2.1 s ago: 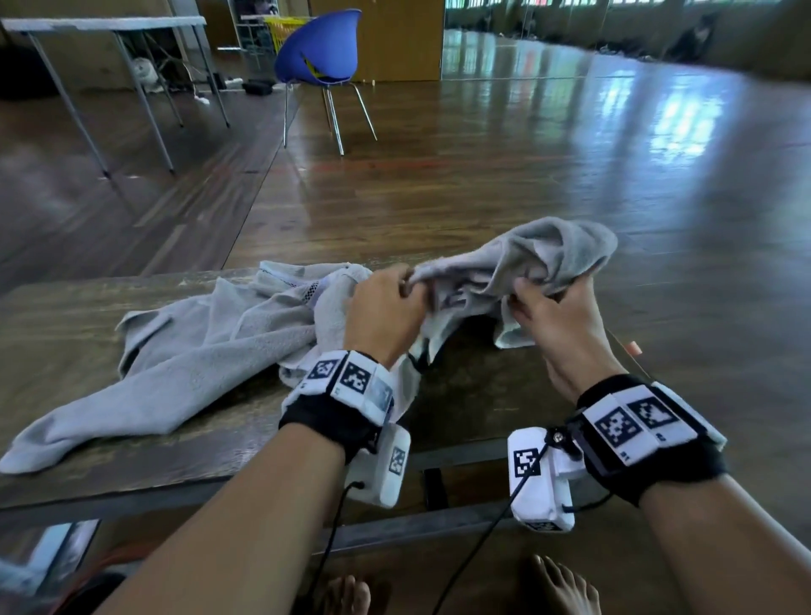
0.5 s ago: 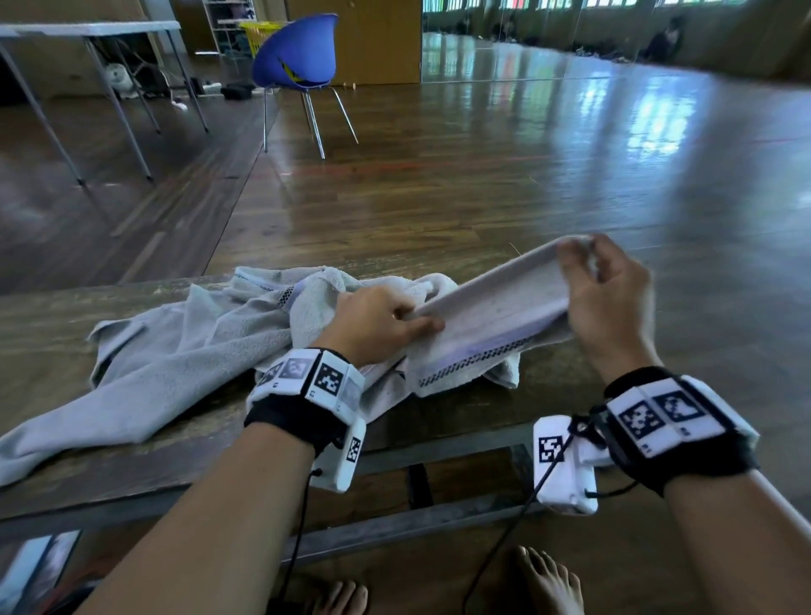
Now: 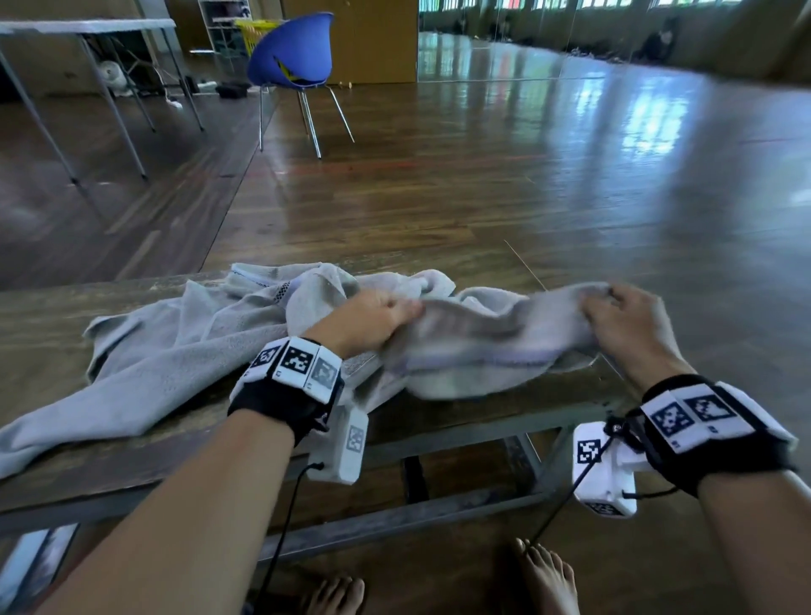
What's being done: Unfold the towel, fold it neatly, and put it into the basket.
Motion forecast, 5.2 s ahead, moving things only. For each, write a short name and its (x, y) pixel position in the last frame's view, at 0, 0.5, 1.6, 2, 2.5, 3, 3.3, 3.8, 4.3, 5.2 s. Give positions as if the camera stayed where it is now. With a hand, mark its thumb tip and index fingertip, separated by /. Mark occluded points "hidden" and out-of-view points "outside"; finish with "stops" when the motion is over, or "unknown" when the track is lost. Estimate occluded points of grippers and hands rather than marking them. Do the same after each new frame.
grey towel with checkered stripe: (488, 340) (482, 383) (368, 179) (350, 165) (389, 205) (455, 199) (522, 335) (476, 385) (451, 380) (463, 375)
left hand: (420, 304)/(399, 330) (471, 378)/(450, 391) (337, 134)/(322, 161) (266, 122)/(268, 139) (308, 193)/(310, 206) (298, 158)/(299, 185) (332, 298)/(306, 319) (362, 309)/(332, 334) (386, 331)/(390, 328) (394, 283)/(387, 304)
right hand: (582, 292)/(582, 301) (495, 358)/(498, 367) (408, 111)/(408, 114) (445, 108)/(440, 115) (490, 183)/(489, 185) (636, 126)/(634, 137) (720, 248)/(729, 268) (600, 315)/(603, 328) (517, 332)/(525, 338) (562, 306)/(558, 312)

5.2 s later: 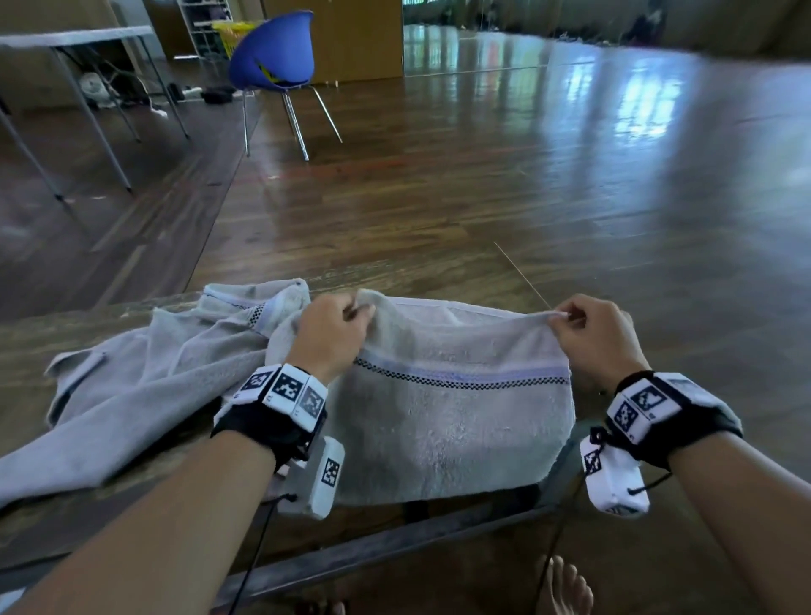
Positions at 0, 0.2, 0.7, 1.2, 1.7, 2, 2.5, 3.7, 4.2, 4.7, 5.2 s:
grey towel with checkered stripe: (450, 399) (453, 395) (456, 388) (462, 433) (456, 411) (455, 420) (453, 422) (449, 394) (445, 402) (472, 275) (493, 429)
left hand: (369, 304)/(363, 328) (361, 290)/(351, 314) (396, 291)/(396, 272) (470, 338)/(479, 330) (468, 315)/(462, 315) (454, 323)/(453, 322) (463, 336)/(455, 330) (361, 301)/(356, 312) (348, 322)/(337, 332) (336, 208)/(324, 187) (375, 416)/(362, 421)
right hand: (553, 317)/(550, 324) (535, 316)/(534, 322) (510, 304)/(507, 300) (479, 357)/(481, 349) (465, 317)/(475, 308) (460, 325)/(476, 306) (458, 324)/(467, 316) (592, 302)/(605, 302) (572, 331)/(577, 338) (711, 202)/(714, 203) (633, 404)/(637, 412)

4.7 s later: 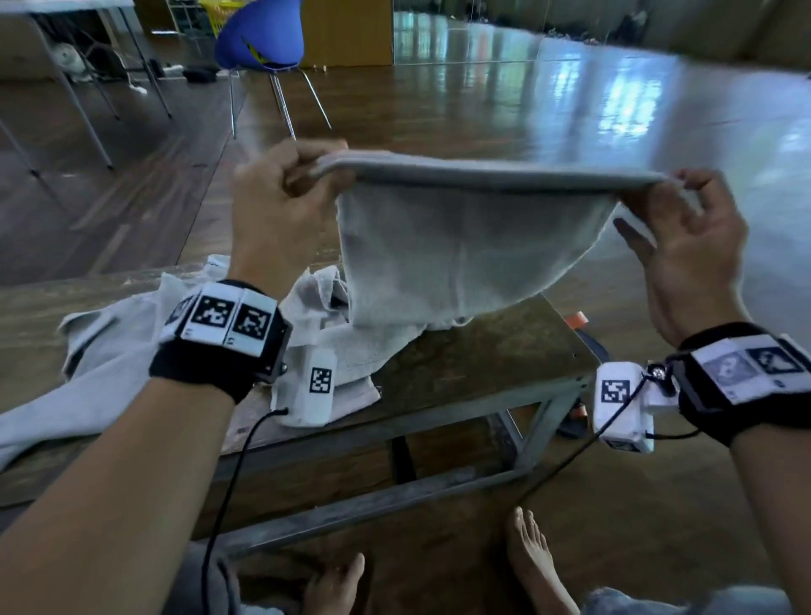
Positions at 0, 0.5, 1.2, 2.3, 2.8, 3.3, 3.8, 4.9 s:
grey towel with checkered stripe: (469, 235) (481, 377) (477, 374) (413, 359) (414, 347) (436, 308) (452, 308) (436, 282)
left hand: (352, 171)/(341, 152) (379, 362)/(366, 369) (405, 347)/(393, 353) (321, 328)/(308, 341) (332, 330)/(328, 334) (344, 315)/(345, 313) (378, 259)/(359, 279) (350, 232)/(351, 224)
right hand: (667, 173)/(670, 176) (602, 359)/(606, 366) (542, 319)/(546, 325) (509, 309)/(514, 313) (502, 285)/(503, 284) (556, 337)/(546, 330) (530, 312)/(556, 339) (534, 245)/(533, 235)

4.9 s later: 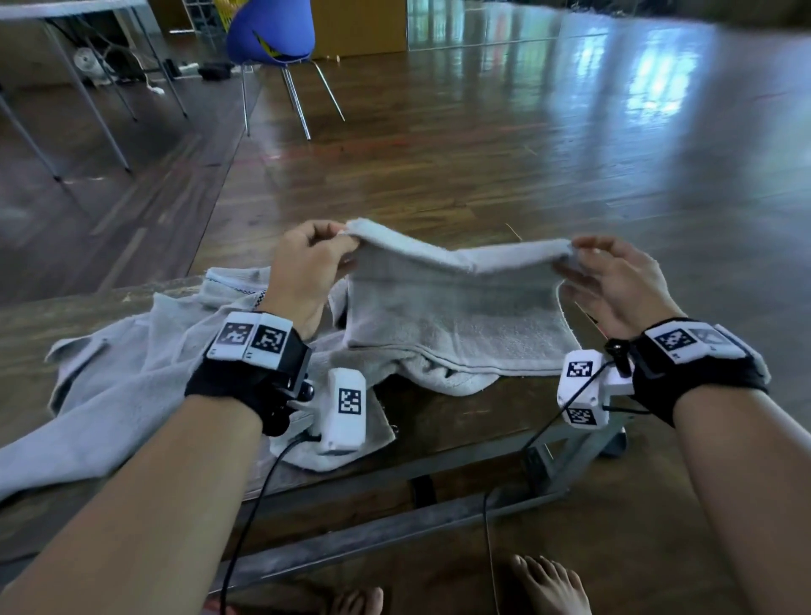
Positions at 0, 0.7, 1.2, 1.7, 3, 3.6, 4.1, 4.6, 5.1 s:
grey towel with checkered stripe: (456, 302) (462, 329) (462, 330) (463, 333) (488, 362) (481, 362) (487, 366) (473, 367) (487, 366)
left hand: (356, 248)/(356, 238) (352, 318)/(342, 309) (372, 326)/(341, 338) (374, 336)/(345, 348) (466, 357)/(466, 322) (474, 372)/(447, 318) (465, 392)/(425, 312) (424, 365)/(377, 305) (380, 353)/(355, 355)
right hand: (572, 255)/(572, 244) (577, 332)/(582, 340) (564, 344)/(583, 354) (562, 355)/(595, 365) (473, 366)/(468, 326) (478, 381)/(491, 321) (519, 375)/(559, 316) (501, 353)/(539, 296) (418, 381)/(435, 335)

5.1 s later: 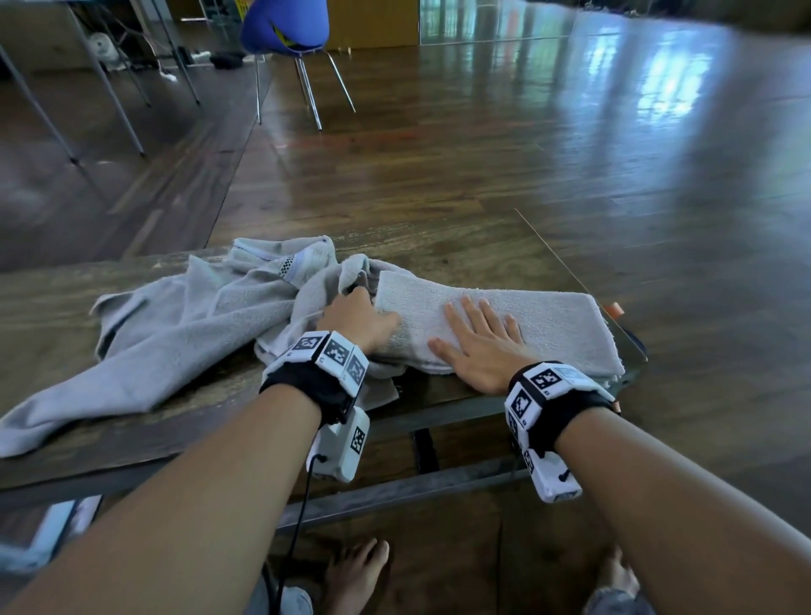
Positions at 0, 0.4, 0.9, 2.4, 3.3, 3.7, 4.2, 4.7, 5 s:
grey towel with checkered stripe: (494, 330) (491, 328) (504, 328) (554, 323) (551, 328) (544, 330) (546, 334) (487, 259) (58, 267)
left hand: (396, 315)/(373, 317) (408, 307)/(391, 282) (475, 271)/(464, 261) (633, 370)/(631, 365) (575, 344)/(566, 308) (582, 344)/(536, 298) (530, 319)/(505, 321) (482, 244)/(454, 210) outside
right hand: (431, 340)/(447, 303) (431, 338)/(447, 302) (507, 264)/(487, 291) (618, 328)/(621, 354) (587, 324)/(586, 296) (565, 322)/(576, 293) (562, 321)/(581, 290) (529, 187)/(533, 224) (168, 143)/(188, 63)

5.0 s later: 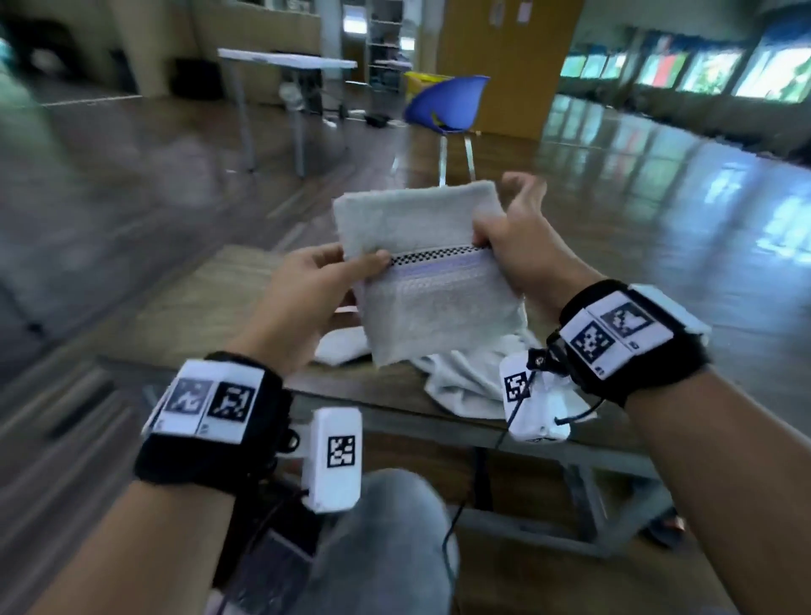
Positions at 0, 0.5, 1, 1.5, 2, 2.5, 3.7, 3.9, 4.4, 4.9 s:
grey towel with checkered stripe: (428, 273) (127, 584) (226, 572) (244, 563) (239, 558) (231, 561) hidden hidden hidden hidden
grey towel with checkered stripe: (469, 378) (469, 378) (469, 378) (469, 378) (469, 378) (469, 378) (488, 370) (483, 368) (520, 350) (547, 361)
left hand: (389, 258)/(393, 256) outside (212, 600)/(203, 583) (230, 577)/(218, 570) (231, 602)/(231, 583) (194, 560)/(213, 538) (473, 364)/(463, 362) (477, 350)/(470, 361) (505, 315)/(514, 298) (524, 331)/(512, 342)
right hand: (483, 228)/(499, 191) (143, 515)/(161, 457) (249, 530)/(258, 497) (265, 551)/(272, 537) (249, 558)/(260, 534) (217, 502)/(228, 517) (532, 345)/(531, 347) (502, 381)/(512, 360) (584, 327)/(578, 327) (581, 356)/(599, 354)

